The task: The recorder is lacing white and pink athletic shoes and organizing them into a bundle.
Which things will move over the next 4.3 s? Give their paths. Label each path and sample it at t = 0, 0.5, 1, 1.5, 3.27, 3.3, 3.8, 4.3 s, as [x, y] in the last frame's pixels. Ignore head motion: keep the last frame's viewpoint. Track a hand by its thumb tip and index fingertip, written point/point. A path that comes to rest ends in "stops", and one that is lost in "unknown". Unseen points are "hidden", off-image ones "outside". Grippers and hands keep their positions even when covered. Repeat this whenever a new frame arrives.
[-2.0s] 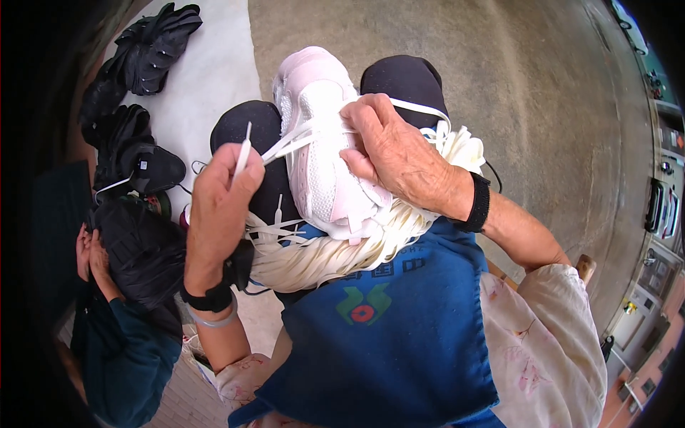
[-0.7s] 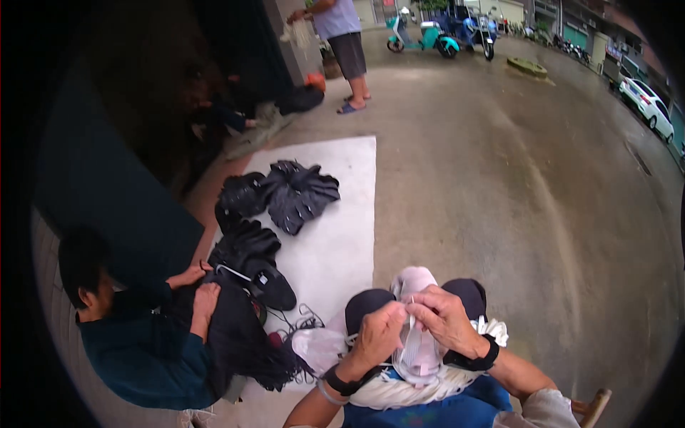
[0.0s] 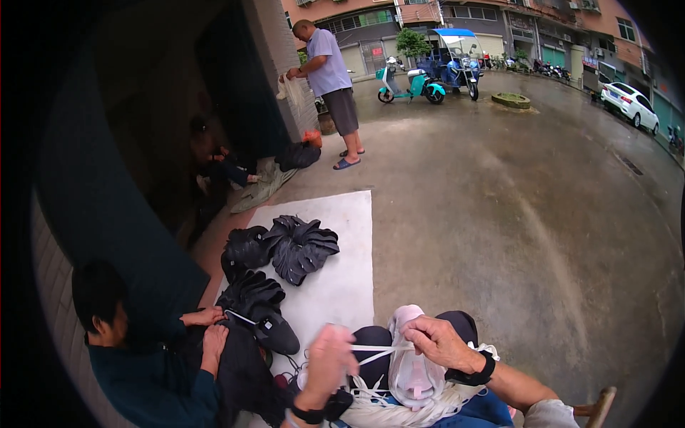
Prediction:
white and pink shoe upper: [413, 360] [410, 345] [412, 350] stops
white flat shoelace: [387, 349] [394, 344] [401, 342] [386, 326] [405, 340] [407, 341] [395, 330] [406, 329]
left hand: [340, 335]/[346, 340] [111, 336]/[111, 328] [165, 354]/[173, 332] [381, 331]/[394, 337] [173, 344]/[178, 340] [182, 342]/[190, 341] [386, 333]/[394, 331] [400, 344]/[401, 344]
right hand: [408, 336]/[405, 335] [424, 359]/[434, 346] [427, 324]/[429, 326] [395, 331]/[391, 320] [633, 205]/[627, 202] [625, 206]/[619, 204] [407, 334]/[400, 329] [405, 331]/[401, 335]

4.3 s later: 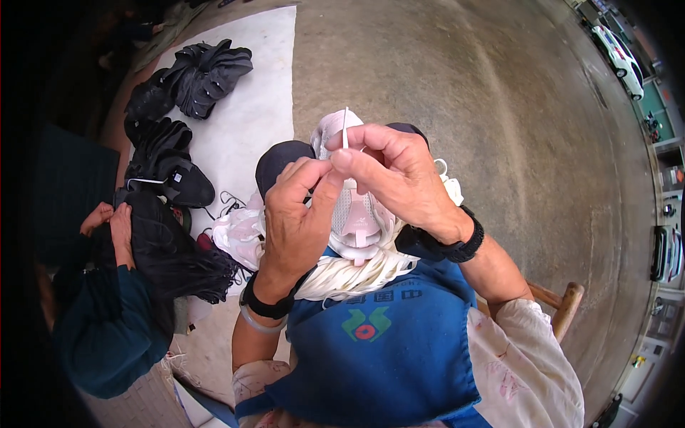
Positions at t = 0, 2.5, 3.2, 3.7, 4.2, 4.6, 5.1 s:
white and pink shoe upper: [353, 196] [353, 196] [353, 196] [348, 189] [355, 181] stops
white flat shoelace: [345, 148] [368, 153] [354, 171] [332, 167] [352, 170] stops
left hand: [336, 175]/[336, 176] [327, 160]/[335, 165] [85, 321]/[78, 312] [148, 236]/[161, 229] [314, 186]/[317, 191] [318, 178]/[318, 180] [323, 171]/[316, 173]

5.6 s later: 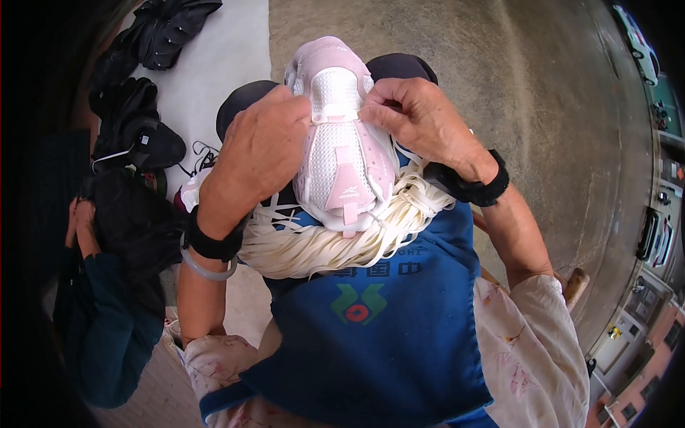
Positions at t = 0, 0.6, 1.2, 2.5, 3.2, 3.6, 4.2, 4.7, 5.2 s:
white and pink shoe upper: [338, 136] [338, 139] [336, 132] [336, 125] [329, 104] [331, 113] [330, 123] stops
white flat shoelace: [335, 119] [336, 122] [337, 119] [325, 103] [304, 101] [314, 102] [318, 117] [314, 111] [312, 106]
left hand: [307, 119]/[297, 122] [303, 120]/[298, 116] [344, 148]/[305, 100] [319, 130]/[308, 93] [324, 139]/[308, 103] [318, 142]/[311, 108] [309, 138]/[310, 108] [305, 135]/[307, 102] [351, 194]/[330, 139]
right hand: [370, 117]/[381, 120] [367, 152]/[376, 118] [377, 145]/[380, 121] [371, 129]/[371, 121] [338, 125]/[349, 117] [339, 127]/[349, 120] [332, 134]/[344, 126] [329, 125]/[341, 122] [339, 87]/[358, 104]

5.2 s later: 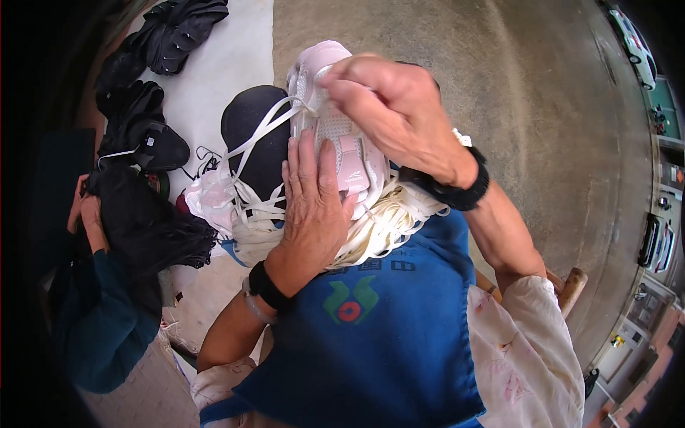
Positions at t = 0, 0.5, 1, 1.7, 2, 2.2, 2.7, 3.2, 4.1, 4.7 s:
white and pink shoe upper: [333, 131] [344, 131] [333, 118] [340, 130] [340, 130] [344, 128] [343, 126] [348, 130] [342, 129] [348, 136]
white flat shoelace: [310, 107] [349, 129] [376, 141] [354, 142] [342, 132] [342, 122] [346, 121] [337, 124] [343, 116] [345, 124]
left hand: [348, 196]/[328, 141] [348, 202]/[340, 144] [365, 104]/[402, 118] [390, 274]/[395, 274] [307, 113]/[303, 95] [312, 117]/[314, 104] [309, 115]/[307, 115] [343, 150]/[356, 165] [330, 187]/[313, 197] [222, 127]/[240, 159]
right hand: [334, 90]/[352, 106] [547, 122]/[532, 142] unknown

